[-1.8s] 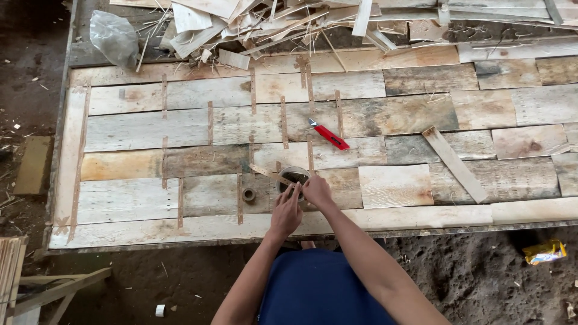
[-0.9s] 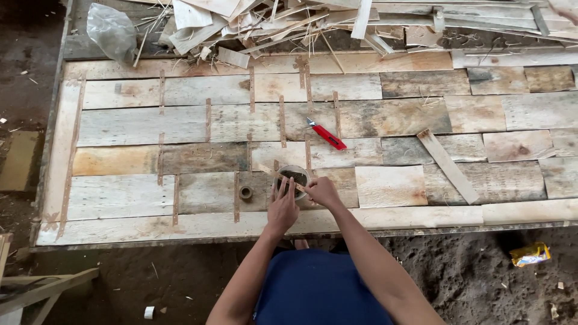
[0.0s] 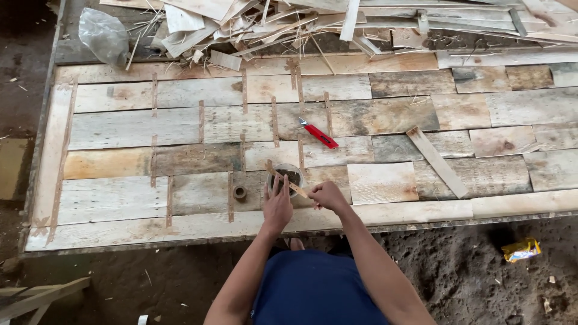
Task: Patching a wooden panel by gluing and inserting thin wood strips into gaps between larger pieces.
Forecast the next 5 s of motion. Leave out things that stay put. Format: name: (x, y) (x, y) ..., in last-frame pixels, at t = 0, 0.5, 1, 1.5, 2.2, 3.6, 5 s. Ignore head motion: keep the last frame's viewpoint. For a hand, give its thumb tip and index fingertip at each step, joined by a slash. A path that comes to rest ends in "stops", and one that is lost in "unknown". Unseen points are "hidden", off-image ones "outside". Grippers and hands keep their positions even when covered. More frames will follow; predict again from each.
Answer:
brown paper tape strip: (290, 183) (301, 188) (326, 184) (372, 181) (406, 170) (411, 150) (387, 155)
left hand: (286, 203)/(287, 176) (286, 203)/(285, 176) (290, 203)/(288, 177) (370, 177)/(374, 169) (402, 175)/(405, 165) (405, 150)/(395, 143) (372, 181)/(363, 169)
right hand: (308, 195)/(310, 196) (320, 195)/(323, 198) (350, 185)/(350, 186) (382, 180)/(384, 179) (412, 171)/(411, 170) (414, 145)/(418, 137) (410, 131)/(412, 120)

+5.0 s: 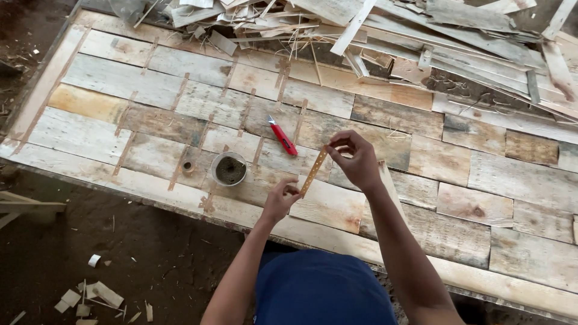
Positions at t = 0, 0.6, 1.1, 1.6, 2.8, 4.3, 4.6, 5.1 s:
brown paper tape strip: (313, 172) (296, 190) (295, 192) (295, 194) (295, 195) stops
left hand: (302, 196)/(298, 181) (288, 224)/(277, 217) (285, 226)/(276, 220) stops
right hand: (326, 150)/(332, 140) (303, 161)/(307, 150) (303, 166)/(306, 155) (302, 168)/(305, 159) (302, 168)/(308, 158) (297, 189)/(297, 176) (294, 193)/(292, 180) (299, 201)/(293, 188)

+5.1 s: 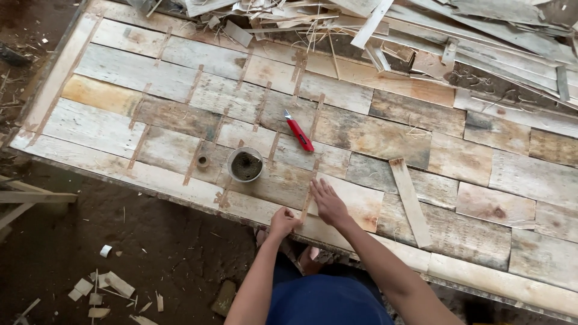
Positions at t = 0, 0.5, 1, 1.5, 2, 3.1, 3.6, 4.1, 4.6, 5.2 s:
left hand: (299, 224)/(293, 218) (300, 222)/(293, 217) (300, 223)/(294, 218) (299, 222)/(292, 218) (302, 222)/(293, 218) (288, 225)/(291, 220) (293, 235)/(296, 220) (294, 236)/(305, 217) (296, 232)/(306, 212) (300, 225)/(304, 213)
right hand: (316, 198)/(309, 184) (319, 203)/(308, 189) (324, 213)/(305, 195) (324, 222)/(304, 204) (320, 224)/(303, 208) (318, 227)/(300, 210) (316, 231)/(299, 216) (319, 225)/(304, 212) (305, 205)/(306, 187) (307, 191)/(310, 173)

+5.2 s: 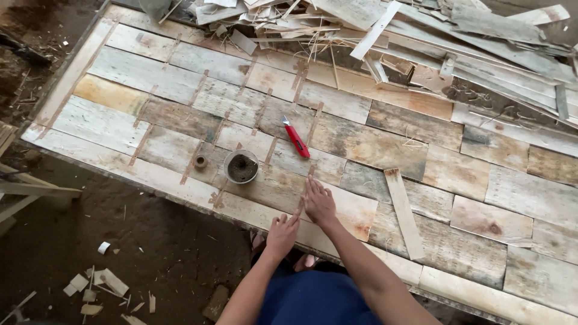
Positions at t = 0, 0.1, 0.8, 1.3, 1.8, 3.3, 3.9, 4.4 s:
small brown tape roll: (201, 162) (201, 162) (201, 162) (201, 162) (201, 162) (201, 162) (199, 161) (212, 164)
left hand: (293, 230)/(298, 218) (293, 228)/(298, 218) (297, 228)/(301, 218) (297, 225)/(302, 210) (296, 223)/(297, 216) (208, 173)/(207, 161) (205, 167)/(199, 154) (213, 166)/(217, 167)
right hand: (302, 196)/(306, 179) (302, 196)/(306, 179) (309, 193)/(307, 179) (309, 187)/(308, 176) (306, 183)/(308, 175) (260, 166)/(260, 177) (284, 144)/(294, 135) (288, 154)/(297, 143)

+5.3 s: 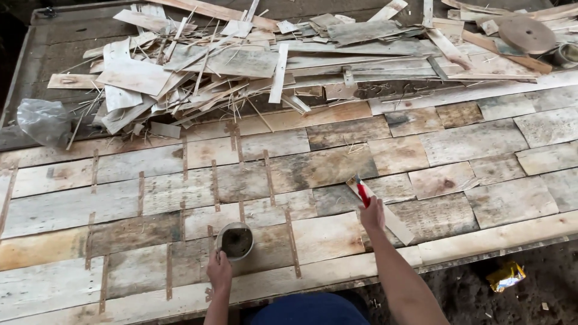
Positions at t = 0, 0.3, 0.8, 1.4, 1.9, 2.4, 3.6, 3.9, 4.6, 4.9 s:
small brown tape roll: (218, 256) (238, 250) (248, 249) (250, 247) (270, 233) (269, 246) (255, 252) (252, 253) (251, 256) (255, 257)
clear plastic cup with dark sponge: (236, 242) (256, 237) (265, 233) stops
red utility knife: (363, 193) (374, 194) (401, 190) (389, 200) (394, 211) (388, 212) stops
flat pale wood slat with brown tip: (382, 211) (381, 209) (405, 205) (412, 204) stops
left hand: (221, 252)/(224, 248) (242, 245)/(247, 246) (252, 245)/(257, 245) (246, 247)/(245, 234) (264, 231)/(266, 221) (268, 236)/(273, 236) (256, 247)/(262, 246) (250, 257)/(257, 248) (261, 256)/(264, 256) (264, 255)/(264, 262)
right hand: (360, 204)/(368, 202) (369, 208)/(379, 204) (396, 203)/(404, 198) (385, 212)/(394, 208) (376, 214)/(381, 206) (280, 258)/(272, 245) (257, 250)/(258, 243) (262, 244)/(263, 238) (262, 245)/(266, 239) (266, 245)/(271, 240)

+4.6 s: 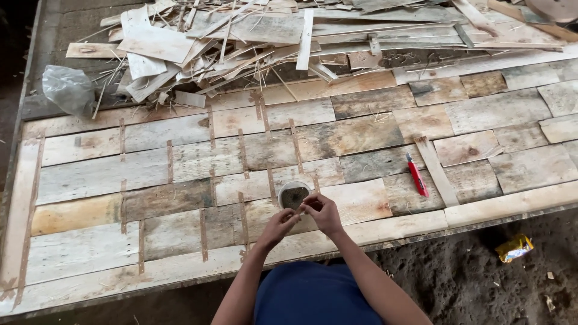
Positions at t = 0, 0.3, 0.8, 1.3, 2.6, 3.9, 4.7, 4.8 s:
right hand: (299, 206)/(302, 201) (303, 206)/(307, 202) (305, 205)/(311, 201) (310, 206)/(315, 201) (302, 205)/(300, 210) (296, 211)/(301, 217) stops

